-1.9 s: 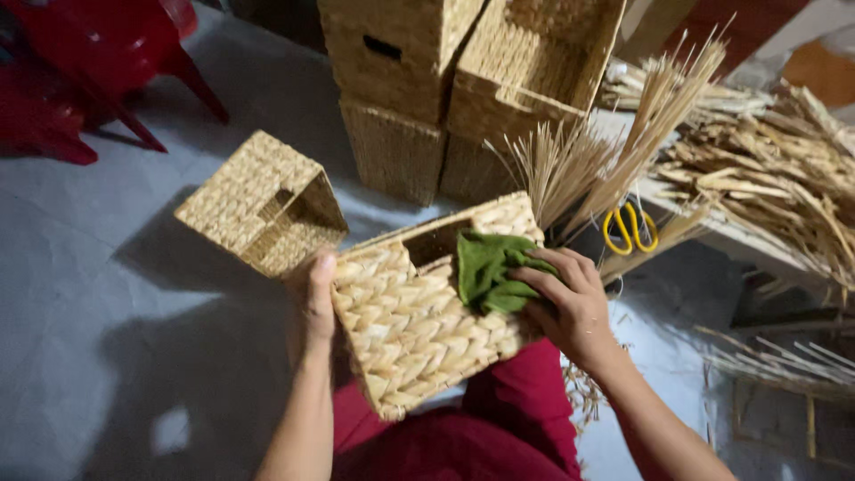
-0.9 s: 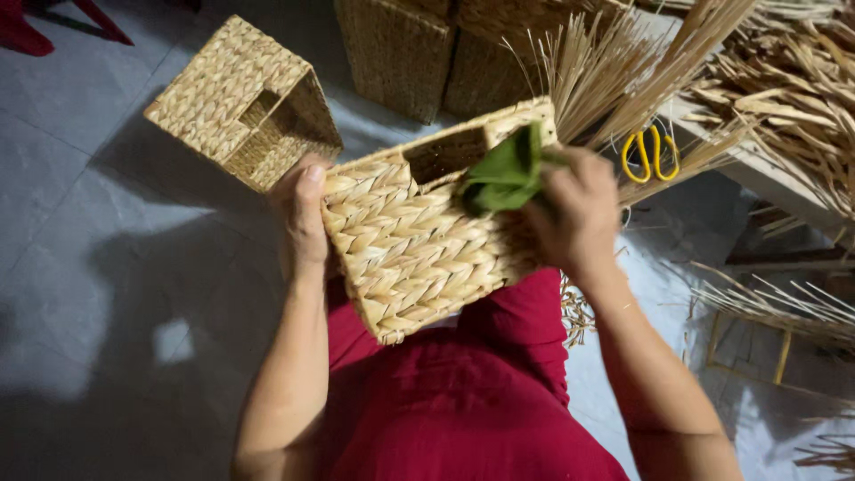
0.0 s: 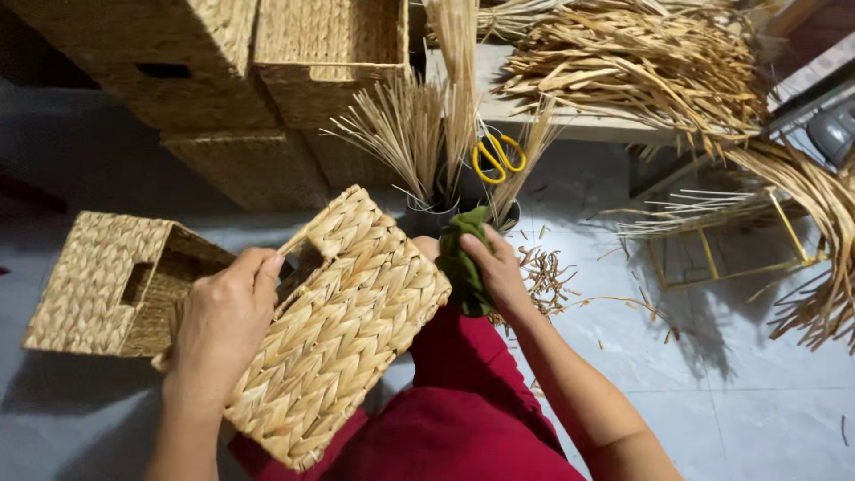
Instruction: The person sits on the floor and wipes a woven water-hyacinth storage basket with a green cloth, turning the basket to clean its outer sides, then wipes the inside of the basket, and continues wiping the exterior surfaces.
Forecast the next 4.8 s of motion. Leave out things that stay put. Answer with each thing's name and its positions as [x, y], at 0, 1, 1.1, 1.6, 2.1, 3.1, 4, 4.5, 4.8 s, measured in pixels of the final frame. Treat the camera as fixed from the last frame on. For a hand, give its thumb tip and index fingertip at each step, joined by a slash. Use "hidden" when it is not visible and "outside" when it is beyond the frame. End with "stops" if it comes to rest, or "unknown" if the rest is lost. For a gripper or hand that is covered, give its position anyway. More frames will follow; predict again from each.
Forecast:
large woven water-hyacinth basket: [321, 327] [285, 301] [323, 304] [339, 296] [346, 289] [353, 284] [361, 277] [357, 282] [350, 289]
green cloth: [465, 261] [493, 249] [498, 250] [486, 245] [371, 228] [359, 236] [427, 219] [275, 337] [335, 313]
left hand: [277, 261]/[273, 260] [126, 352]/[158, 321] [137, 352]/[170, 320] [133, 331]/[171, 281] [164, 300]/[179, 271] [186, 290]/[196, 269] [209, 271]/[215, 255] [188, 285]/[195, 265] [180, 287]/[190, 267]
right hand: [466, 239]/[456, 228] [484, 218]/[474, 211] [493, 218]/[483, 211] [478, 215]/[471, 214] [361, 254]/[358, 233] [368, 258]/[353, 246] [443, 233]/[426, 217] [286, 370]/[248, 365] [374, 319]/[347, 307]

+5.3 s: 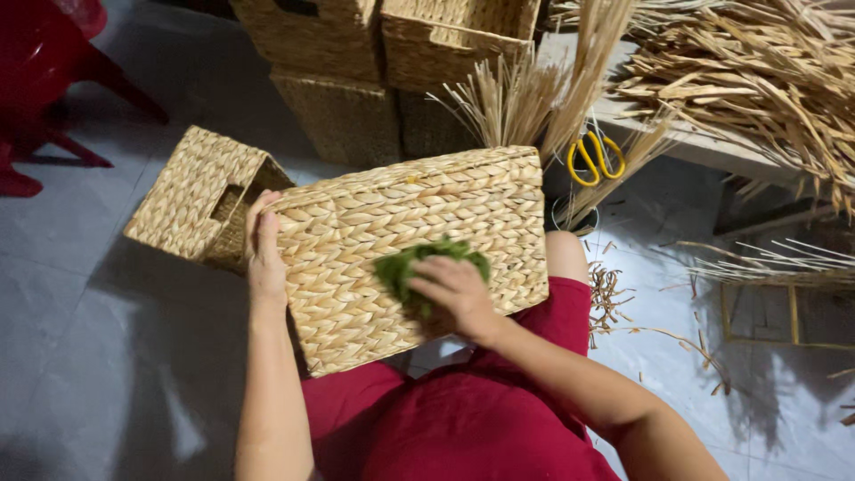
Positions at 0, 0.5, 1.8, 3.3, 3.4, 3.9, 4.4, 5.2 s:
green cloth: [427, 271] [342, 328] [457, 258] [462, 193] [417, 205] [408, 211] [494, 197] [349, 242]
right hand: [430, 304]/[416, 280] [369, 353]/[336, 346] [479, 262]/[466, 247] [446, 202]/[442, 179] [398, 210]/[387, 193] [422, 222]/[398, 191] [497, 199]/[507, 163] [335, 258]/[303, 245]

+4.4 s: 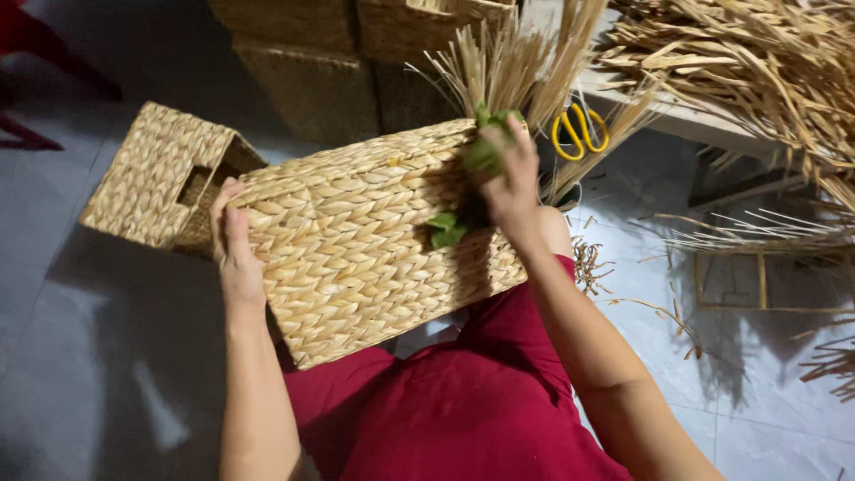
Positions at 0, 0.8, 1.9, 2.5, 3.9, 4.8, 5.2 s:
large woven water-hyacinth basket: [385, 238] [396, 234] [403, 232] [405, 234] [388, 236] [380, 237] [379, 237]
green cloth: [478, 174] [329, 225] [342, 257] [500, 206] [422, 269] [424, 262] [446, 227]
left hand: [231, 210]/[241, 187] [229, 208]/[241, 187] [238, 207]/[246, 184] [248, 201]/[256, 181] [226, 205]/[239, 184] [224, 207]/[232, 186] [219, 207]/[231, 188]
right hand: [481, 176]/[491, 138] [315, 242]/[279, 229] [315, 297]/[278, 284] [492, 218]/[477, 200] [376, 304]/[371, 292] [441, 288]/[417, 263] [440, 247]/[450, 212]

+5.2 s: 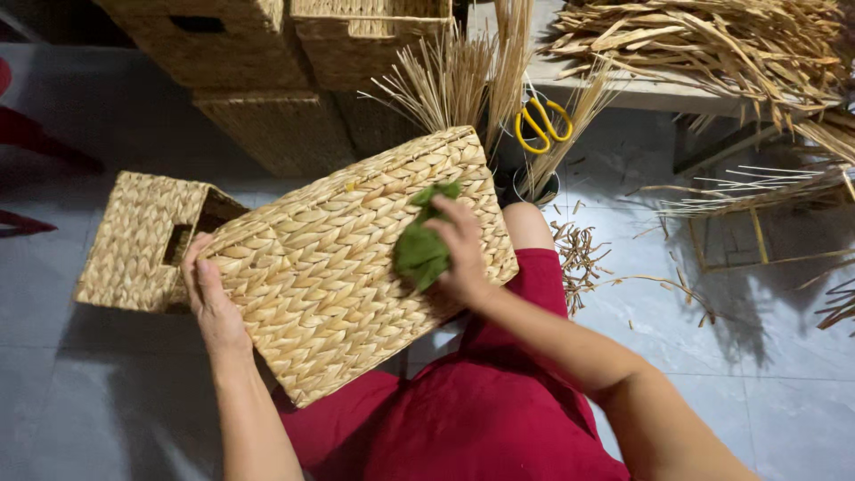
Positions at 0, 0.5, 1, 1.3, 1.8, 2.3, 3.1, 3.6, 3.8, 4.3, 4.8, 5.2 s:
large woven water-hyacinth basket: [363, 262] [367, 260] [365, 259] [362, 259] [360, 259] [360, 261] [377, 265] [361, 274] [362, 272] [364, 310] [406, 322] [375, 274]
green cloth: [427, 240] [309, 315] [439, 212] [318, 290] [393, 283] [390, 275] [539, 155] [543, 187] [558, 196] [586, 217] [611, 234] [597, 223]
left hand: [199, 262]/[210, 241] [201, 267]/[206, 244] [202, 259]/[209, 238] [194, 264]/[202, 242] [195, 267]/[201, 243] [195, 267]/[205, 243] [218, 330]/[214, 290] [168, 297]/[207, 276] [182, 308]/[231, 287] [124, 327]/[188, 299] [229, 326]/[216, 295] [206, 337]/[132, 276]
right hand: [427, 260]/[428, 225] [321, 336]/[299, 313] [429, 217]/[443, 197] [316, 326]/[311, 296] [403, 306]/[395, 277] [382, 308]/[381, 275] [535, 145]/[532, 132] [534, 189]/[527, 168] [546, 196]/[537, 176] [576, 221]/[562, 197] [600, 236]/[586, 215] [584, 227]/[571, 210]

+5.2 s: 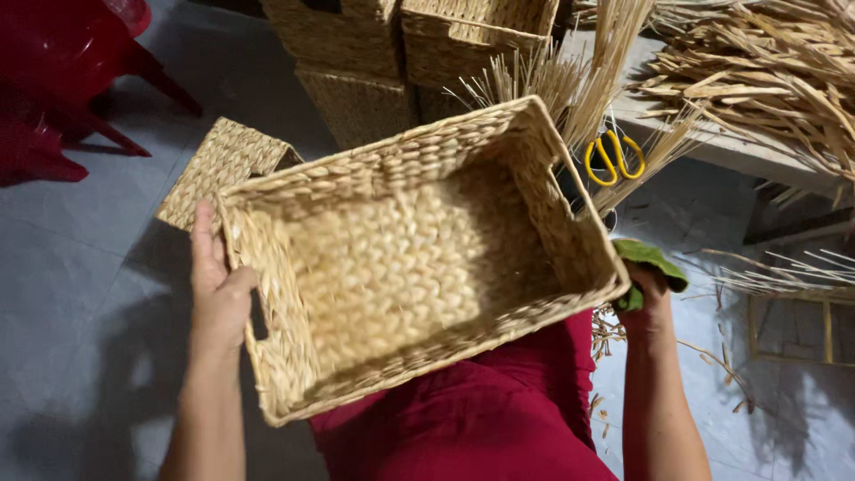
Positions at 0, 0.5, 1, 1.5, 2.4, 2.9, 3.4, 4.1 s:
large woven water-hyacinth basket: [414, 261] [427, 255] [418, 259] [460, 246] [469, 244] [442, 247] stops
green cloth: [647, 270] [606, 244] [355, 325] [367, 320] [371, 326] [470, 284] [376, 339] [468, 298]
left hand: [254, 275]/[210, 205] [279, 293]/[235, 243] [274, 305]/[245, 263] [432, 438]/[440, 448] [324, 226]/[270, 178] [294, 272]/[243, 240] [297, 262]/[258, 228] [300, 263]/[260, 228]
right hand: [632, 270]/[622, 250] [596, 247]/[597, 221] [373, 338]/[361, 312] [392, 331]/[377, 306] [391, 335]/[377, 309] [507, 292]/[492, 264] [387, 347]/[371, 337] [480, 311]/[470, 287]

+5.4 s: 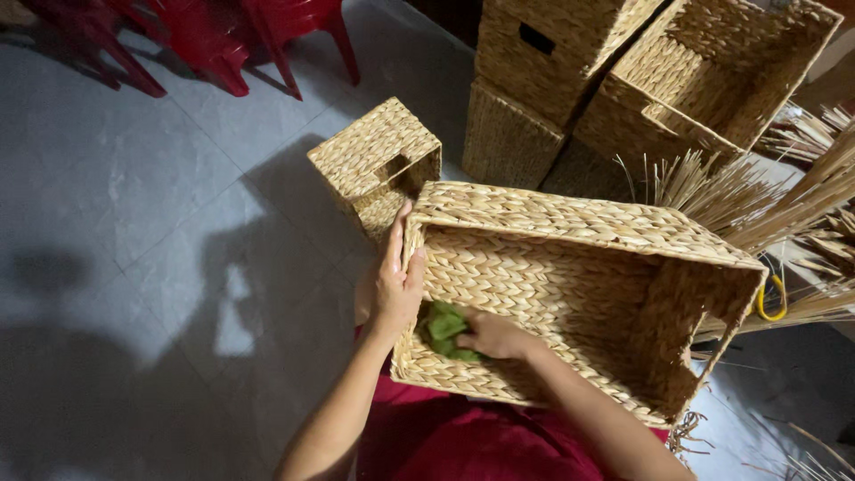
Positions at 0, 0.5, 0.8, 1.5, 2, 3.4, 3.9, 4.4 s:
large woven water-hyacinth basket: [564, 301] [568, 299] [571, 301] [566, 295] [567, 296] [534, 298] [537, 298] [542, 296]
green cloth: [448, 330] [541, 340] [446, 337] [528, 335] [514, 328] [538, 340] [441, 318] [455, 320]
left hand: [418, 249]/[402, 205] [429, 246]/[415, 202] [422, 243]/[409, 200] [430, 240]/[414, 195] [425, 243]/[409, 198] [407, 241]/[392, 197] [407, 237]/[381, 193] outside
right hand: [452, 344]/[442, 313] [554, 357]/[562, 333] [452, 356]/[430, 322] [533, 337]/[538, 314] [547, 341]/[525, 324] [548, 363]/[556, 342] [458, 335]/[464, 306] [470, 331]/[475, 309]

